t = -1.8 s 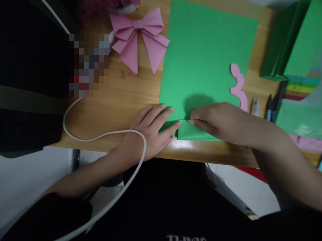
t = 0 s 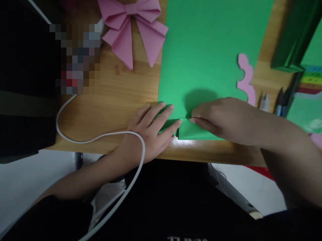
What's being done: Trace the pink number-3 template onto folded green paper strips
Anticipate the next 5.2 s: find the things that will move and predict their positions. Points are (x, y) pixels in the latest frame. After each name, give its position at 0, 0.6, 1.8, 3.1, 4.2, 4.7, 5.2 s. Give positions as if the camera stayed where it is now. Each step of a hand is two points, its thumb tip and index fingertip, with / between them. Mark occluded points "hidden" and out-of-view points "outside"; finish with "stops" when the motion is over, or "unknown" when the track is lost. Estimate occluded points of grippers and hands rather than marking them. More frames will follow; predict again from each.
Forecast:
folded green paper strip: (196, 132) (222, 127) (212, 131) stops
left hand: (172, 133)/(179, 123) (173, 134)/(179, 122) (171, 135)/(179, 123) (167, 146)/(180, 143) (166, 146)/(181, 144) (165, 146)/(179, 143) (167, 147)/(181, 145)
right hand: (193, 119)/(202, 128) (186, 154)/(182, 137) (185, 155)/(183, 138) (187, 160)/(187, 140) (194, 160)/(198, 140) (196, 160)/(204, 139) (195, 162)/(200, 140)

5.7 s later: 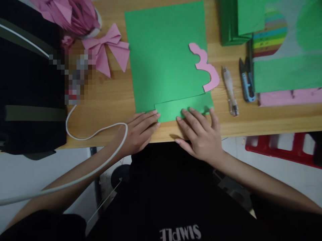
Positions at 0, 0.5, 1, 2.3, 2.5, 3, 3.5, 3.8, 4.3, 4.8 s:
left hand: (150, 131)/(160, 127) (158, 112)/(163, 102) (178, 119)/(180, 99) (173, 143)/(172, 118) (186, 144)/(179, 120) (189, 141)/(181, 117) (191, 141)/(183, 115) (188, 138)/(184, 115) (191, 138)/(185, 115) (190, 129)/(179, 105)
right hand: (174, 139)/(177, 118) (178, 137)/(181, 116) (176, 137)/(182, 118) (177, 136)/(181, 117) (180, 134)/(182, 117) (188, 132)/(187, 114) (187, 133)/(184, 116) (184, 135)/(186, 116) (195, 129)/(196, 107) (197, 127)/(194, 103)

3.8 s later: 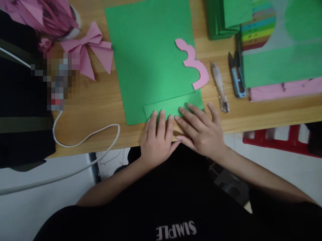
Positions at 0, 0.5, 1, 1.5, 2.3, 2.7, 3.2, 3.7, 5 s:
left hand: (181, 138)/(174, 115) (184, 137)/(176, 116) (181, 130)/(169, 105) (169, 118)/(171, 106) (164, 117)/(169, 96) (177, 123)/(167, 96) (189, 133)/(194, 111) (183, 136)/(186, 117) (150, 142)/(152, 125)
right hand: (176, 135)/(177, 117) (185, 129)/(185, 107) (188, 127)/(183, 103) (190, 116)/(184, 102) (190, 139)/(191, 104) (190, 144)/(198, 110) (189, 144)/(204, 110) (191, 142)/(212, 109) (185, 141)/(203, 115)

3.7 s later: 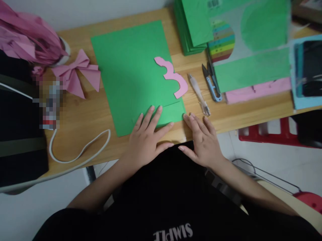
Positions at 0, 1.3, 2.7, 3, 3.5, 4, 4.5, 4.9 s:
folded green paper strip: (162, 116) (158, 119) (137, 121) (144, 122) (145, 120) (150, 117) (152, 115) (150, 115)
pink number-3 template: (171, 76) (171, 76) (171, 76) (171, 76) (171, 76) (173, 78) (172, 80) (153, 100)
left hand: (171, 142)/(173, 124) (141, 151)/(142, 134) (132, 102)/(141, 111) (119, 99)/(144, 102) (141, 110)/(137, 99) (147, 126)/(135, 105) (161, 132)/(155, 113) (154, 131)/(151, 115)
right hand: (178, 147)/(191, 116) (173, 146)/(184, 122) (138, 119)/(137, 123) (147, 118)/(154, 131) (170, 86)/(173, 87) (175, 83)/(176, 80) (174, 85)/(174, 82) (149, 103)/(157, 98)

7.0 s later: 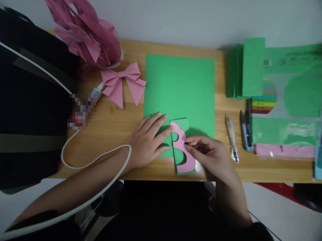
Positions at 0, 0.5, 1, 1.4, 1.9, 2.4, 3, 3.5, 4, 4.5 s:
clear pen: (232, 138) (232, 138) (232, 138) (232, 138) (232, 138) (232, 138) (232, 138) (232, 137) (250, 136) (210, 121)
left hand: (168, 145)/(172, 128) (167, 145)/(172, 128) (168, 146)/(172, 128) (168, 145)/(172, 128) (169, 146)/(172, 128) (168, 145)/(171, 128) (173, 160)/(175, 143) stops
right hand: (185, 147)/(184, 143) (189, 151)/(185, 143) (179, 164)/(176, 147) (179, 164)/(177, 147) (177, 165)/(178, 147) (179, 163)/(178, 147) (178, 163)/(177, 147) (228, 128)/(233, 114) (254, 118)/(247, 106) (184, 106)/(176, 121)

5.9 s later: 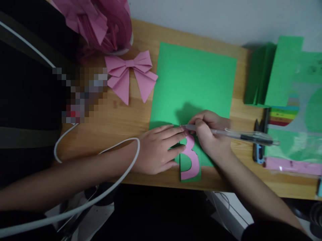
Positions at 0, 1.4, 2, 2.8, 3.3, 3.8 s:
clear pen: (229, 134) (233, 140) (236, 145) (238, 154) (238, 155) (239, 158)
right hand: (198, 120)/(190, 129) (202, 124)/(194, 131) (205, 126)/(197, 134) (207, 131)/(198, 138) (207, 132)/(198, 139) (208, 134)/(199, 141)

